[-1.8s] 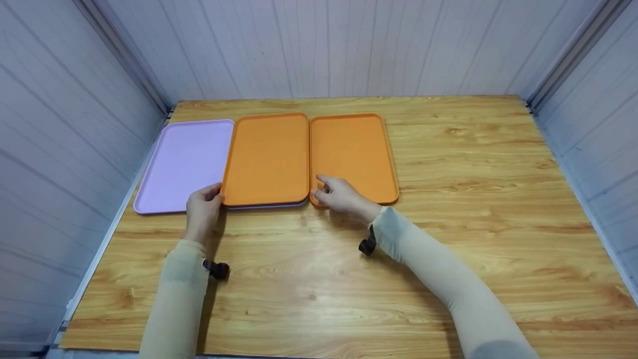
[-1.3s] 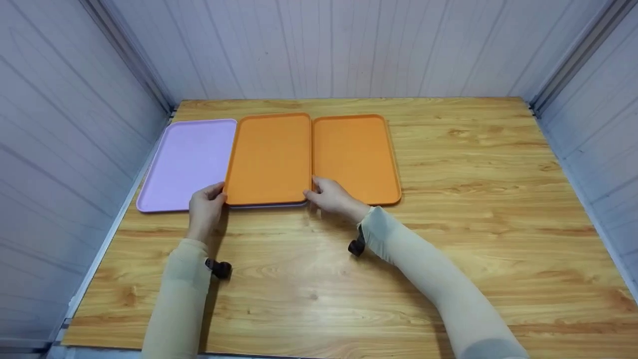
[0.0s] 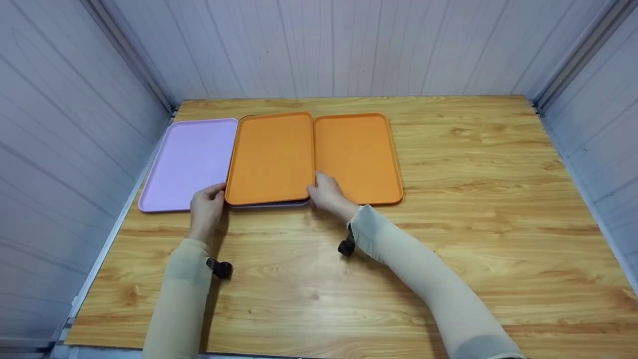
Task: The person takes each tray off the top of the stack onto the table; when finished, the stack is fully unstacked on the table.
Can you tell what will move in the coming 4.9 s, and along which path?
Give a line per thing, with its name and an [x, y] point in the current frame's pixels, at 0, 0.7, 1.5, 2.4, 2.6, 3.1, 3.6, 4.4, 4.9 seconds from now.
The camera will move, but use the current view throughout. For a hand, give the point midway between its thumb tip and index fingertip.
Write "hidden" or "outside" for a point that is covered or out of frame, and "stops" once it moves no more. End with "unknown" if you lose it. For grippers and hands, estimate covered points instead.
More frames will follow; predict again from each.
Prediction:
orange plastic tray: [272, 157] [280, 158] [293, 156] [329, 146] [338, 144] [357, 141] [381, 143] [425, 149] [442, 151]
right hand: [309, 174] [321, 174] [337, 174] [375, 169] [384, 168] [402, 165] [425, 169] [472, 176] [489, 178]

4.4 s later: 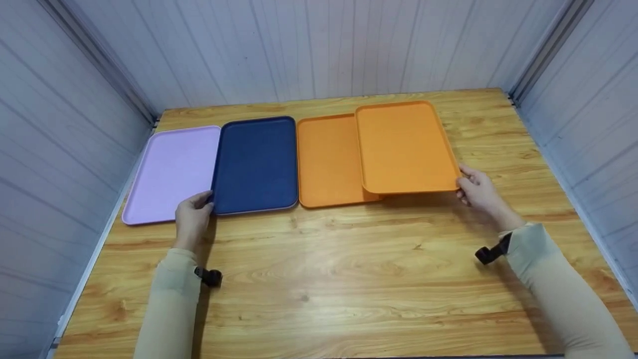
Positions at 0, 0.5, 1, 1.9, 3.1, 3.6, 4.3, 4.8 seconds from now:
orange plastic tray: [406, 146] [422, 146] [422, 149] stops
right hand: [452, 169] [469, 170] [471, 170] [472, 168] [470, 171] [468, 172] [465, 172] [457, 166]

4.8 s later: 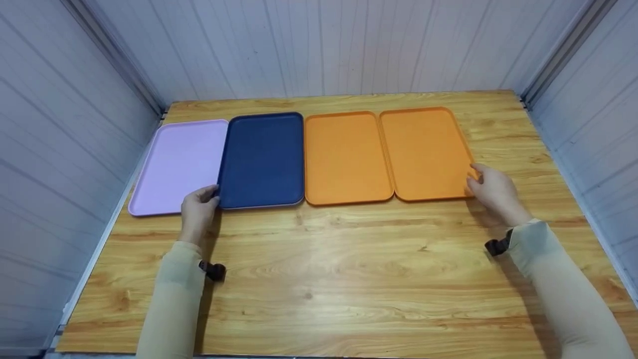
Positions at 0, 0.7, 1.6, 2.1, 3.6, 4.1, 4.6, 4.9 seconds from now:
right hand: [466, 168] [429, 166] [389, 171] [369, 175] [337, 173] [326, 176] [314, 185] [309, 186]

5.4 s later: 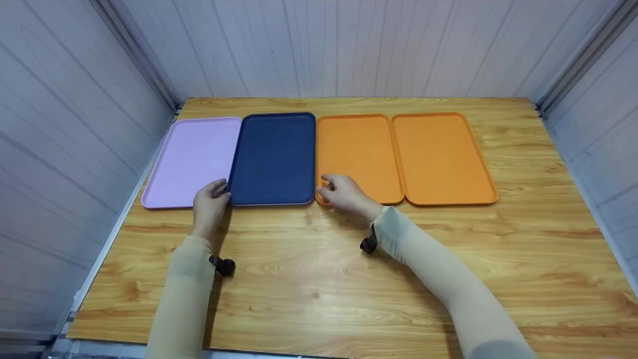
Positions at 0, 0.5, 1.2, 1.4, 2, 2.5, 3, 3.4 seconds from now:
navy blue plastic tray: [274, 158] [274, 158] [274, 158] [275, 158] [275, 157] [282, 156] [294, 149] [324, 144]
right hand: [315, 179] [311, 181] [306, 178] [307, 177] [313, 173] [322, 165] [338, 159] [368, 154]

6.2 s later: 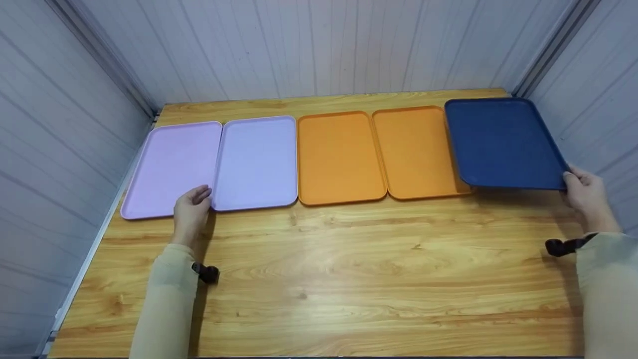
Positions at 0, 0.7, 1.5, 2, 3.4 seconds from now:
navy blue plastic tray: [504, 143] [517, 147] [515, 151] [512, 153] hidden
right hand: [564, 164] [584, 166] [585, 170] [580, 177] unknown

